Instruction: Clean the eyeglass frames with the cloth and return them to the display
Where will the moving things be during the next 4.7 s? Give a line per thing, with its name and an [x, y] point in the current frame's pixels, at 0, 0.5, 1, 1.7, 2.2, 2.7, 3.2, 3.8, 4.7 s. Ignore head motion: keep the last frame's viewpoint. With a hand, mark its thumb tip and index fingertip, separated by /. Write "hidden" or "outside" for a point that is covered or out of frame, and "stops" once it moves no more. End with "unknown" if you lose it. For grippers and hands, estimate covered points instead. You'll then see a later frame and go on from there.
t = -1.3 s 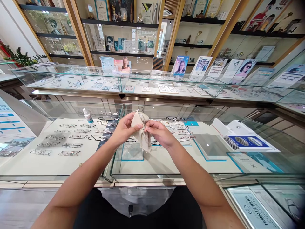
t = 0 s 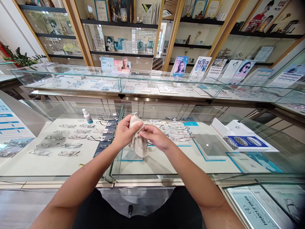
beige cleaning cloth: [139, 136] [139, 131] [140, 129] [139, 126] [136, 124] [135, 121] [137, 117] [132, 122] [121, 98]
thin silver wire eyeglasses: [142, 127] [143, 124] [145, 123] [149, 121] [153, 116] [152, 114] [156, 113] [161, 112] [148, 89]
left hand: [143, 123]/[137, 126] [132, 114]/[136, 122] [130, 113]/[136, 120] [127, 111]/[134, 115] [120, 108]/[126, 111] [123, 110]/[130, 112] [144, 133]/[148, 118] [128, 127]/[135, 126] [145, 110]/[133, 73]
right hand: [139, 132]/[138, 136] [144, 126]/[145, 131] [147, 123]/[147, 128] [150, 122]/[149, 126] [155, 117]/[155, 121] [152, 118]/[153, 122] [143, 124]/[145, 131] [161, 114]/[159, 119] [159, 96]/[164, 105]

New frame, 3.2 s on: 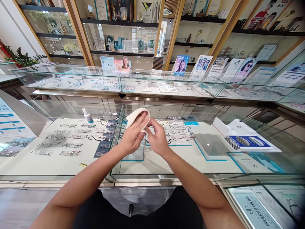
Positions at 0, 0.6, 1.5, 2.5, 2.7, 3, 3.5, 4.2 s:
beige cleaning cloth: [137, 116] [132, 122] [121, 98] [110, 95] [101, 90] [96, 91] [97, 91] [100, 91]
thin silver wire eyeglasses: [156, 113] [161, 111] [148, 89] [151, 95] [145, 84] [135, 72] [133, 72] [133, 73]
left hand: [144, 133]/[148, 117] [128, 127]/[136, 126] [145, 109]/[133, 72] [142, 101]/[129, 74] [134, 90]/[117, 67] [127, 83]/[108, 62] [127, 79]/[108, 61] [127, 80]/[100, 57]
right hand: [143, 124]/[145, 130] [161, 113]/[160, 118] [159, 95]/[164, 105] [191, 61]/[183, 72] [207, 57]/[187, 88] [162, 90]/[169, 65] [153, 83]/[162, 70] [154, 81]/[161, 69]

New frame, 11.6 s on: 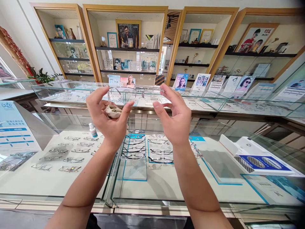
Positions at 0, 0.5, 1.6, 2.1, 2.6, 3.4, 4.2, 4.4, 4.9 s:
beige cleaning cloth: [114, 113] [113, 112] [116, 113] [118, 113] [119, 113] [124, 116] [125, 118] [125, 118] [124, 116]
thin silver wire eyeglasses: [135, 93] [136, 92] [141, 96] [141, 95] [143, 97] [142, 97] [142, 99] [143, 99] [145, 110]
left hand: [134, 102]/[109, 89] [133, 102]/[109, 88] [136, 104]/[114, 90] [137, 105]/[114, 90] [137, 105]/[116, 92] [138, 106]/[118, 88] [139, 102]/[118, 93] [140, 104]/[119, 91] [146, 116]/[135, 91]
right hand: [155, 103]/[159, 84] [165, 100]/[163, 83] [170, 96]/[166, 93] [171, 97]/[167, 95] [174, 100]/[168, 93] [172, 97]/[169, 93] [169, 99]/[163, 96] [169, 99]/[163, 97] [151, 111]/[149, 115]

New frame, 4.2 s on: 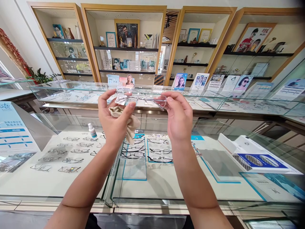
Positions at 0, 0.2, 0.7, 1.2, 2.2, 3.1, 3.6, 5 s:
beige cleaning cloth: [124, 118] [124, 118] [123, 116] [123, 114] [136, 121] hidden hidden [141, 132]
thin silver wire eyeglasses: [141, 99] [141, 99] [144, 110] [145, 106] [155, 116] hidden hidden hidden
left hand: [137, 102]/[117, 93] [139, 104]/[118, 91] [144, 116]/[133, 91] [144, 109]/[134, 93] [151, 120]/[150, 123] [161, 145]/[161, 142] [160, 145]/[160, 142] [158, 118]/[153, 119]
right hand: [167, 98]/[161, 96] [168, 99]/[162, 96] [150, 111]/[148, 114] [149, 109]/[149, 112] [185, 114]/[200, 130] [188, 124]/[195, 133] [187, 124]/[195, 133] [181, 125]/[190, 134]

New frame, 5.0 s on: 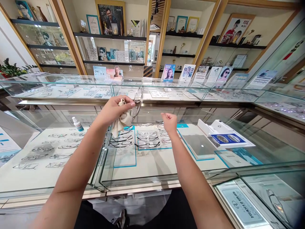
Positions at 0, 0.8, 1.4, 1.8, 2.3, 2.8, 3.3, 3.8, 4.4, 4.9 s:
beige cleaning cloth: [122, 120] [102, 112] [103, 112] [104, 111] [106, 113] [109, 112] [111, 114] [107, 110] [110, 113] [105, 115]
eyeglasses with dark temples: [139, 103] [112, 88] [115, 90] [117, 89] [120, 94] [121, 92] [125, 90] [120, 86] [121, 87] [116, 88]
left hand: [137, 105]/[133, 108] [109, 91]/[109, 96] [115, 93]/[116, 96] [115, 92]/[116, 96] [119, 96]/[120, 100] [121, 96]/[119, 101] [121, 94]/[122, 99] [109, 87]/[111, 93] [118, 94]/[118, 97] [113, 93]/[115, 95]
right hand: [162, 112]/[170, 120] [112, 96]/[118, 100] [118, 96]/[123, 100] [131, 88]/[133, 93] [137, 86]/[145, 79] [127, 93]/[137, 71] [135, 93]/[136, 71] [140, 97]/[137, 87] [117, 104]/[116, 94] [112, 103]/[110, 97]

